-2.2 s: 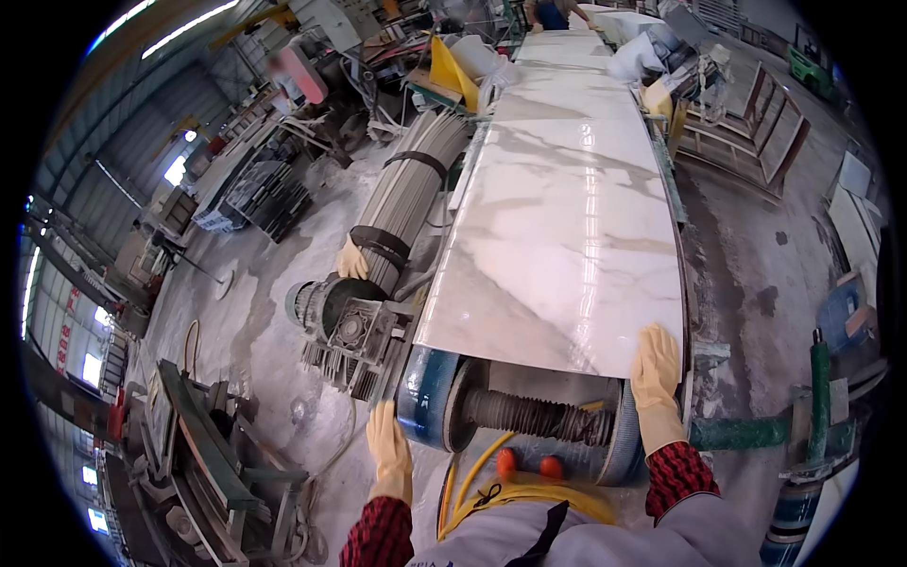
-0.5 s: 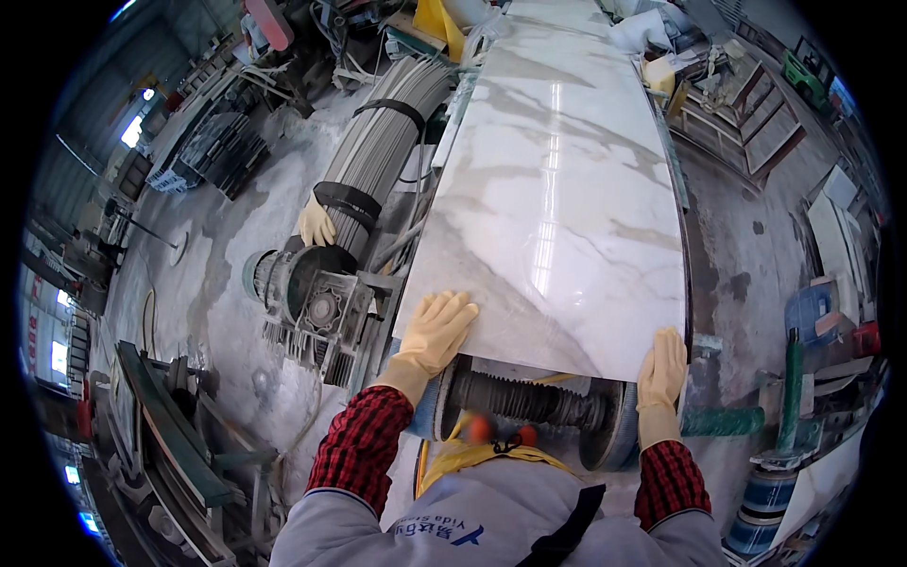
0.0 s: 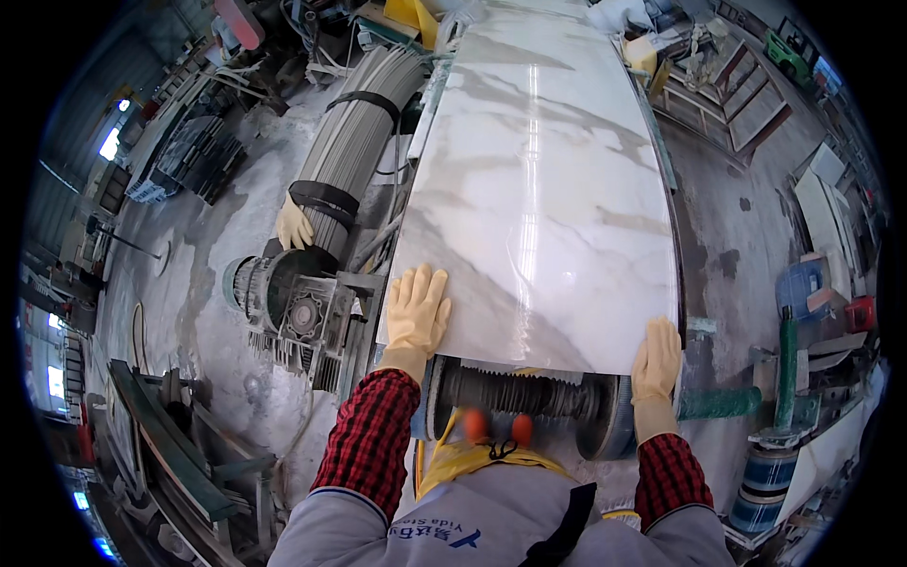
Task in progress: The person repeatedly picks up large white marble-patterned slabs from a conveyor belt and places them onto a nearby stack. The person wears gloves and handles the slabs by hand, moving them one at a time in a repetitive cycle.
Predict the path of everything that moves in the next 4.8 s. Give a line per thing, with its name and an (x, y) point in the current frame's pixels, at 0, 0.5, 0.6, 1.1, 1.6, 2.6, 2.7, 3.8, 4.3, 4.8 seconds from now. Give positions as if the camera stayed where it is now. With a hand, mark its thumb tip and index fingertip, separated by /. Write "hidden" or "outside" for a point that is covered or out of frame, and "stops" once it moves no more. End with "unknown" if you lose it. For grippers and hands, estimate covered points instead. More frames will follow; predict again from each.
left hand: (445, 302)/(440, 270) (446, 303)/(440, 273) (446, 303)/(440, 274) (447, 310)/(446, 277) (443, 310)/(442, 278) (448, 329)/(446, 298) (449, 328)/(447, 297) (425, 350)/(420, 327) (433, 317)/(429, 294) (435, 315)/(429, 289)
right hand: (649, 340)/(652, 322) (648, 342)/(650, 324) (649, 343)/(650, 324) (646, 345)/(651, 326) (645, 350)/(649, 330) (637, 275)/(650, 250) (638, 278)/(652, 254) (639, 362)/(649, 349) (640, 365)/(652, 350) (643, 373)/(650, 361)

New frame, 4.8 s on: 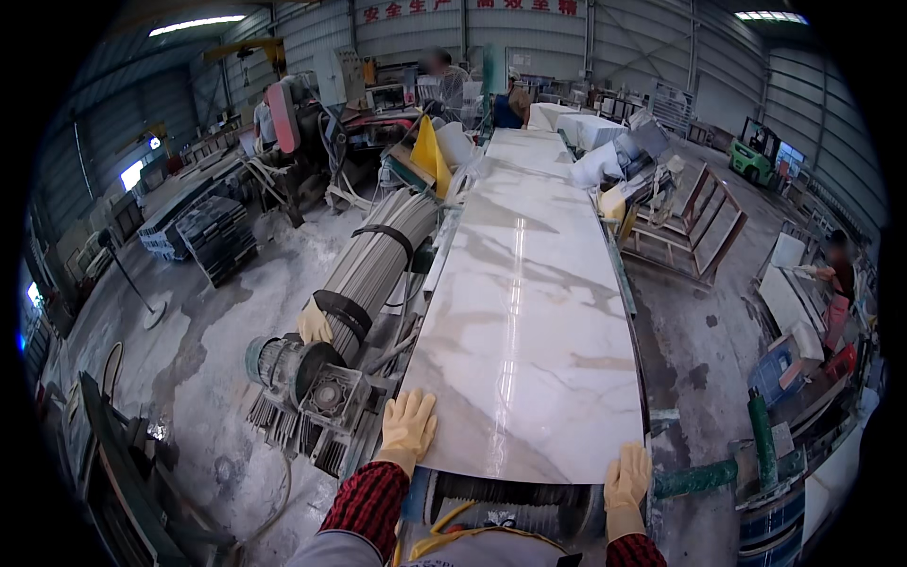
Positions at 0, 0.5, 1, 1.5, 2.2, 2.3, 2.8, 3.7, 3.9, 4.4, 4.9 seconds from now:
left hand: (435, 419)/(432, 397) (433, 420)/(431, 399) (438, 423)/(440, 401) (440, 419)/(443, 398) (439, 421)/(442, 401) (439, 422)/(441, 402) (438, 425)/(440, 404) (437, 429)/(439, 408) (437, 429)/(438, 409) (437, 433)/(439, 412) (426, 447)/(429, 427)
right hand: (618, 462)/(624, 451) (618, 464)/(625, 452) (619, 468)/(626, 456) (621, 471)/(627, 458) (624, 475)/(629, 462) (624, 476)/(630, 462) (623, 480)/(629, 467) (622, 484)/(628, 472) (621, 486)/(627, 473) (617, 497)/(627, 479) (567, 521)/(559, 519)

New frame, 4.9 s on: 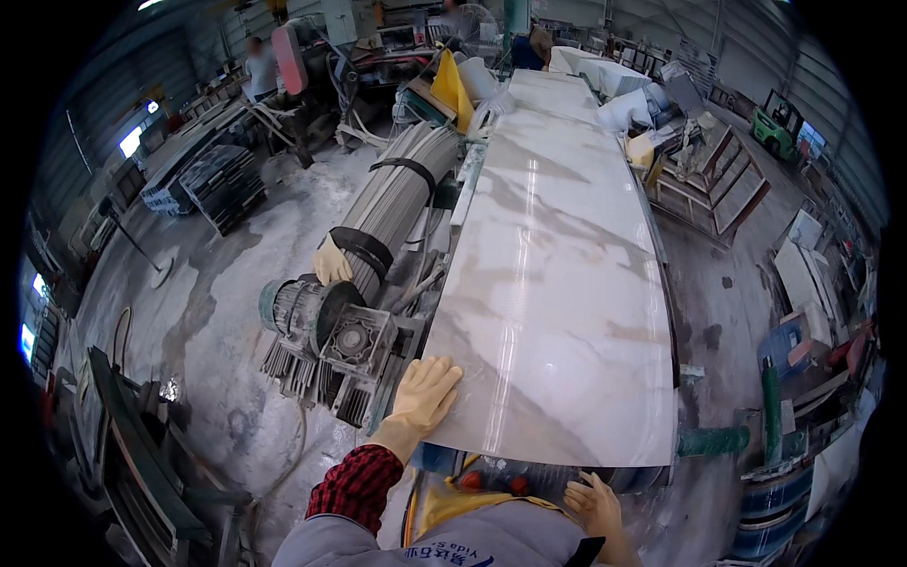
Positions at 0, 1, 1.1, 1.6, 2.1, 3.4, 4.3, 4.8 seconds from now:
white marble-patterned slab: (548, 390) (542, 429) (542, 428) (559, 420) (697, 429) (751, 517) (767, 510) (769, 508)
left hand: (454, 393)/(458, 372) (453, 391)/(462, 366) (455, 360)/(461, 334) (521, 377)/(503, 362) (605, 374)/(584, 373) (756, 475)/(741, 479) (767, 474)/(752, 478) (767, 474)/(753, 477)
right hand: (592, 474)/(582, 470) (563, 494)/(546, 494) (558, 492)/(542, 492) (538, 482)/(522, 480) (647, 492)/(637, 484) (754, 547)/(741, 552) (738, 558)/(725, 559) (740, 557)/(728, 557)

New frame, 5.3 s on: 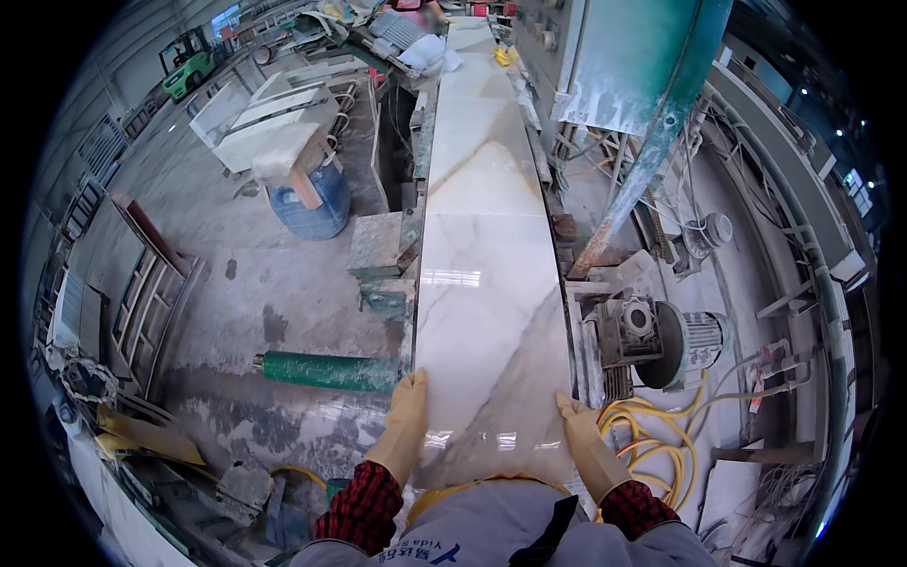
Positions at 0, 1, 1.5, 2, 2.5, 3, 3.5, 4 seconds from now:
white marble-patterned slab: (490, 333) (489, 312) (487, 322) (490, 344) (498, 370) (472, 389) stops
left hand: (419, 368)/(426, 381) (484, 362)/(484, 331) (471, 375)/(473, 348) (355, 484)/(342, 466) (375, 557)/(361, 547) outside outside outside
right hand: (554, 394)/(549, 406) (511, 364)/(519, 327) (511, 354)/(514, 327) (428, 435)/(417, 416) (510, 416)/(497, 402) (573, 390)/(563, 373) (515, 492)/(516, 480) outside

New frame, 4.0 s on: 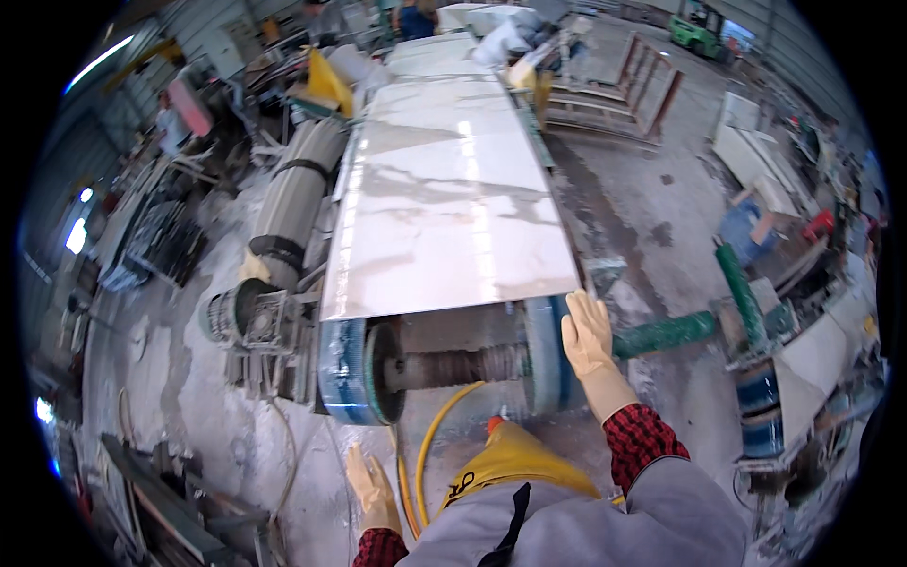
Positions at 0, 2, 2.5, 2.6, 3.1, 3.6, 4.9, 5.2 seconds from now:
left hand: (372, 459)/(354, 444) (390, 301)/(374, 276) (390, 302)/(373, 277) (390, 301)/(373, 277) (395, 312)/(391, 281) (396, 314)/(387, 283) (391, 317)/(388, 291) (391, 317)/(388, 292)
right hand: (567, 317)/(572, 299) (454, 298)/(460, 267) (497, 297)/(503, 266) (513, 293)/(521, 263) (534, 293)/(543, 261) (532, 295)/(536, 264) (532, 299)/(534, 271) (534, 300)/(535, 274)

